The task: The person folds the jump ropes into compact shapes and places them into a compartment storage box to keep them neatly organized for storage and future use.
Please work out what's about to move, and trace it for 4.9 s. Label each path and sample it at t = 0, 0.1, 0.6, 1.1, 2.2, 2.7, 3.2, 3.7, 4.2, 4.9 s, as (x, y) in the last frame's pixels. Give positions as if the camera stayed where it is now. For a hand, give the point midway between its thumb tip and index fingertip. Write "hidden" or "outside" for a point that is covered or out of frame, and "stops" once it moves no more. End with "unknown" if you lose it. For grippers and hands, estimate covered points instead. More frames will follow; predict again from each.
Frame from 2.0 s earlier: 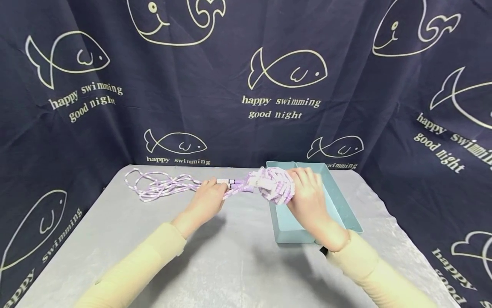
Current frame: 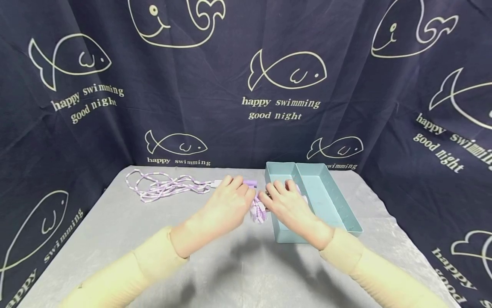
purple and white jump rope: (261, 209) (258, 214) (255, 228) (258, 224) (269, 214) (269, 220) (268, 221) (269, 221) (272, 221) (275, 221)
left hand: (250, 198) (250, 197) (253, 195) (254, 201) (262, 205) (261, 209) (264, 210) stops
right hand: (274, 196) (273, 199) (269, 209) (266, 206) (281, 195) (280, 198) (278, 198) (278, 198) (280, 196) (282, 195)

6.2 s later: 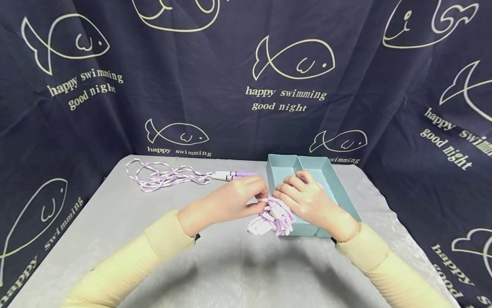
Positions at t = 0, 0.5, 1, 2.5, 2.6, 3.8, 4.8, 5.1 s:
left hand: (267, 201) (265, 205) (259, 204) (269, 207) (268, 206) (264, 193) (259, 186) (259, 183)
right hand: (284, 192) (282, 195) (282, 193) (286, 191) (287, 190) (285, 196) (288, 197) (296, 193)

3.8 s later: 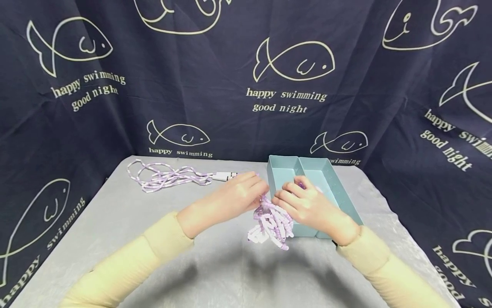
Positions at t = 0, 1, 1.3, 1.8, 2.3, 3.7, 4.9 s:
purple and white jump rope: (274, 222) (277, 216) (282, 209) (303, 189) (319, 169) (323, 186) (319, 185)
left hand: (264, 194) (259, 187) (259, 184) (248, 184) (248, 181) (249, 181) (238, 179)
right hand: (285, 197) (288, 197) (296, 194) (319, 189) (334, 177) (335, 194) (329, 191)

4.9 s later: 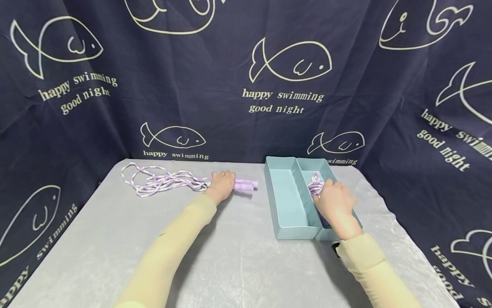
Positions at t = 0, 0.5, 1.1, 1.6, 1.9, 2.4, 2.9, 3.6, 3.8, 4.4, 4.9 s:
purple and white jump rope: (317, 187) (327, 200) stops
purple and white jump rope: (188, 181) (193, 184) (214, 190) (257, 191) (257, 195) (259, 198) (258, 197) (260, 196) (259, 196) (250, 186) (250, 189)
left hand: (235, 181) (241, 179) (256, 182) (256, 191) (255, 196) (257, 198) (256, 196) (258, 194) (258, 194) (246, 189) (242, 204)
right hand: (327, 193) (293, 182) (274, 181) (282, 186) (281, 188) (272, 188) (271, 186) (277, 186) (278, 185) (298, 175) (316, 164)

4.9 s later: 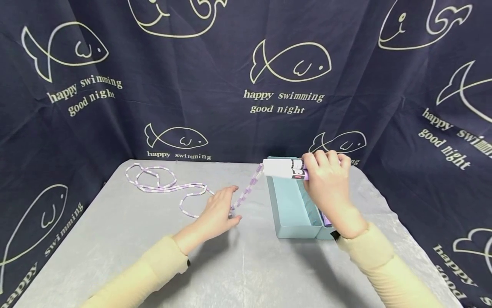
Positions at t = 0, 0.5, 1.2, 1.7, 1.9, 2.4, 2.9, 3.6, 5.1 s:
purple and white jump rope: (250, 187) (256, 192) (264, 201) (251, 191) (254, 195) (248, 201) (251, 199) (261, 187) (260, 199)
left hand: (244, 203) (244, 221) (234, 228) (252, 205) (256, 190) (264, 165) (258, 162) (242, 187) (254, 180)
right hand: (315, 163) (334, 154) (325, 158) (292, 171) (288, 176) (276, 184) (281, 184) (300, 170) (283, 180)

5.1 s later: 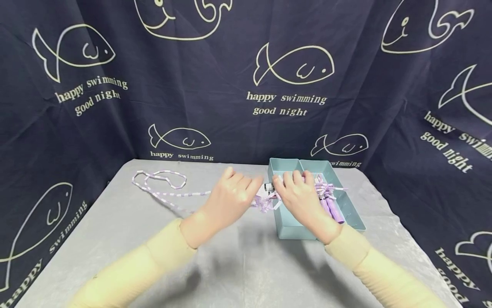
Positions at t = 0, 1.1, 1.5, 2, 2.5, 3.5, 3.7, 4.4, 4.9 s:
purple and white jump rope: (263, 198) (260, 221) (260, 203) (259, 181) (260, 173) (255, 199) (251, 209) (249, 220) (254, 219)
left hand: (257, 180) (252, 164) (254, 175) (243, 196) (238, 204) (247, 188) (245, 180) (241, 165) (235, 163)
right hand: (285, 180) (280, 200) (284, 188) (282, 176) (286, 170) (274, 188) (271, 194) (268, 201) (272, 199)

